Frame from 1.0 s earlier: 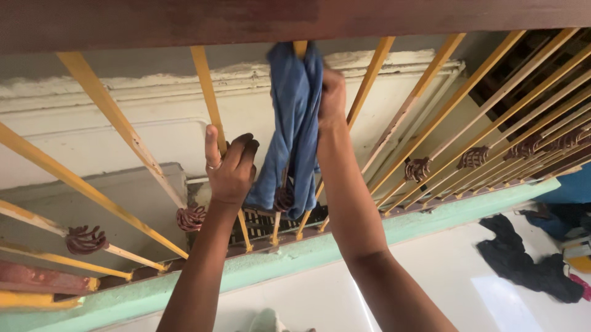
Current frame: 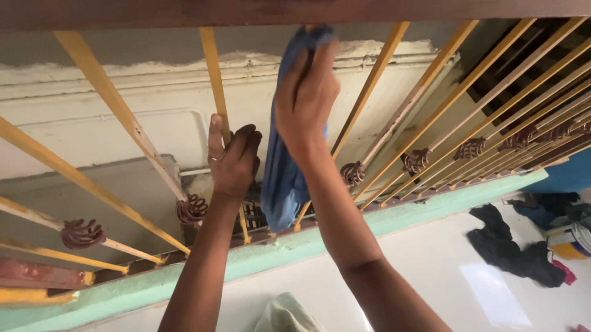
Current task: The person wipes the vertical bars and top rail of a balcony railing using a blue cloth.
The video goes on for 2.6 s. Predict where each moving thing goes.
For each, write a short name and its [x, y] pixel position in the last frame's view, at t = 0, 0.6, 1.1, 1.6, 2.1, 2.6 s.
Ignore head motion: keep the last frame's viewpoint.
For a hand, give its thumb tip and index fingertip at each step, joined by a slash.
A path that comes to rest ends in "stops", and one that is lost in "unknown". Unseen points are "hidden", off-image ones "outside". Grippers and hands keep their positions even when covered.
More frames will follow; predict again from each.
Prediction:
blue cloth: [284, 148] [283, 168] [282, 175] [287, 156] [296, 200] [284, 204]
left hand: [247, 143]/[257, 135] [252, 139]/[257, 135] [253, 137]/[259, 134] [256, 142]/[263, 136] [284, 154]/[289, 141] [313, 171]/[324, 144]
right hand: [304, 55]/[312, 40] [300, 110]/[294, 96] [299, 126]/[297, 112] [316, 83]/[304, 82] [282, 171]/[289, 160] [307, 183]/[296, 182]

